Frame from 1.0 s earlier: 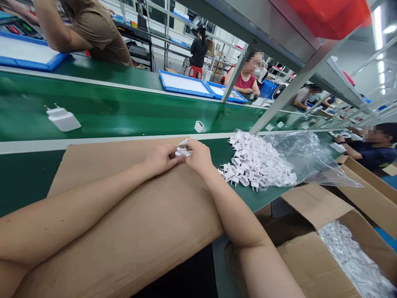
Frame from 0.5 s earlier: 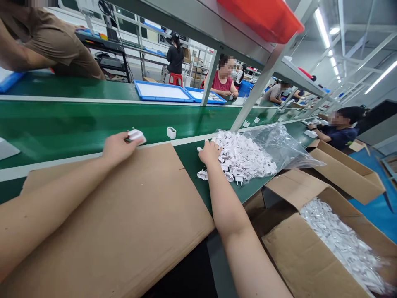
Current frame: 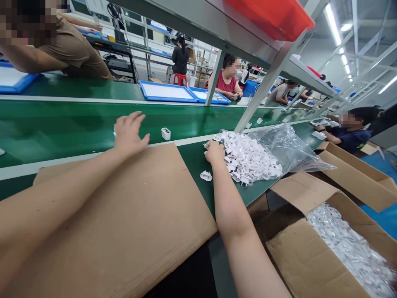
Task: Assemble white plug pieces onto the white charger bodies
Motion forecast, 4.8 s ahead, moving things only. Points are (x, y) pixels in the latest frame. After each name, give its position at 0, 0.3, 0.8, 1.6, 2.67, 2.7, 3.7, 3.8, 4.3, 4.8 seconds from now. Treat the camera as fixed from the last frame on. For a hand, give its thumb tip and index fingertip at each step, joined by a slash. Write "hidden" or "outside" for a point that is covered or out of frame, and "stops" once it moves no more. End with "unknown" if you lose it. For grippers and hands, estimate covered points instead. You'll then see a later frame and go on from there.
white charger body: (118, 137) (99, 138) (99, 138) (99, 138) (99, 138) (99, 138) hidden hidden hidden hidden
white charger body: (166, 133) (160, 136) (158, 164) (156, 166) (115, 136) stops
white plug piece: (114, 131) (95, 131) (95, 131) (95, 131) (95, 131) (95, 131) hidden hidden hidden hidden
handful of white plug pieces: (208, 146) (196, 151) (178, 152) (166, 159) (175, 154) (173, 154) (174, 155) (172, 156) (173, 156) (171, 159)
left hand: (150, 135)/(144, 115) (161, 138)/(165, 131) (167, 167)/(166, 161) (166, 168)/(163, 170) (171, 154)/(170, 147) (172, 155)/(171, 149) (167, 152)/(164, 146) (167, 153)/(166, 147) (168, 156)/(169, 152) (168, 155)/(169, 156)
right hand: (209, 152)/(207, 147) (196, 150)/(195, 145) (179, 155)/(176, 148) (173, 163)/(162, 160) (171, 154)/(175, 150) (171, 153)/(175, 150) (173, 153)/(170, 150) (171, 154)/(170, 152) (174, 156)/(170, 153) (171, 157)/(169, 155)

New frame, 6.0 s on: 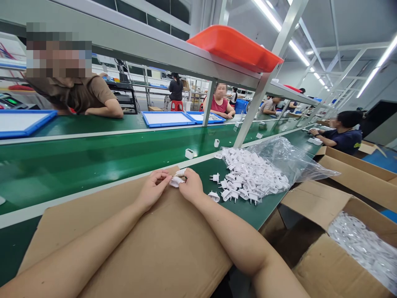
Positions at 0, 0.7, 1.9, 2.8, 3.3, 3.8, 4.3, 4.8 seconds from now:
white charger body: (189, 154) (189, 154) (175, 159) (142, 178) (151, 169) (133, 163) (110, 156) (110, 156)
white charger body: (216, 143) (216, 143) (216, 143) (216, 143) (216, 143) (216, 143) (169, 154) (170, 172)
handful of white plug pieces: hidden hidden hidden hidden (196, 177) (200, 172) (192, 170) (179, 173)
left hand: (172, 176)/(171, 179) (171, 178)/(169, 182) (168, 166)/(165, 162) (172, 188)/(171, 185) (166, 176)/(162, 174) (153, 156)/(144, 139) (175, 163)/(170, 162) (180, 180)/(177, 173)
right hand: (177, 181)/(174, 179) (179, 181)/(176, 177) (182, 179)/(178, 172) (175, 183)/(167, 180) (197, 178)/(191, 167) (204, 175)/(197, 170) (190, 170)/(190, 166) (182, 174)/(176, 171)

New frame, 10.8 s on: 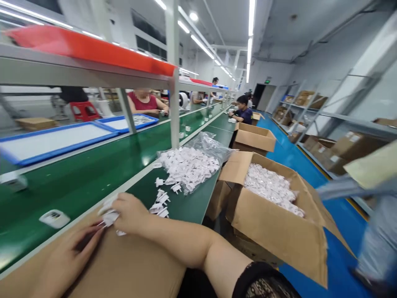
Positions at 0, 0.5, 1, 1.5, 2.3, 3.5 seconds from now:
white charger body: (55, 219) (55, 219) (16, 255) (98, 240) (113, 231) outside
handful of white plug pieces: hidden (111, 221) (97, 248) (103, 225) (94, 238) hidden

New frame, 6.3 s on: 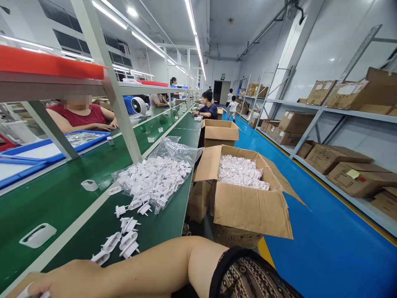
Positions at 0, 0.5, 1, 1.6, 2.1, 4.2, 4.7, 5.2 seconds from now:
white charger body: (38, 235) (38, 235) (38, 235) (38, 235) outside hidden hidden hidden
white charger body: (89, 185) (89, 185) (89, 185) (89, 185) (89, 185) hidden outside outside
handful of white plug pieces: hidden (30, 296) outside outside outside hidden outside outside

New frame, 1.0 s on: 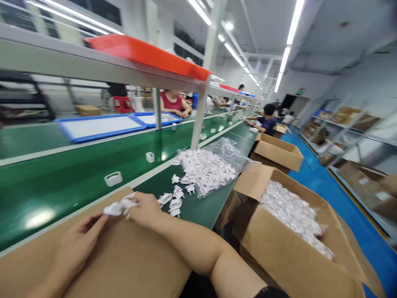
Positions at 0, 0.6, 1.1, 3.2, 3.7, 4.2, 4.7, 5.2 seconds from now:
white charger body: (113, 179) (113, 179) (101, 211) hidden outside stops
white charger body: (150, 157) (150, 157) (150, 157) hidden (107, 218) (124, 213) (129, 209) (127, 207)
handful of white plug pieces: (118, 208) (131, 211) (126, 203) hidden (123, 204) (124, 204) (118, 211) (118, 208)
left hand: (109, 208)/(113, 209) (94, 205)/(92, 197) (101, 215)/(98, 208) unknown
right hand: (123, 212)/(121, 202) (138, 212)/(129, 209) (120, 206)/(119, 197) unknown

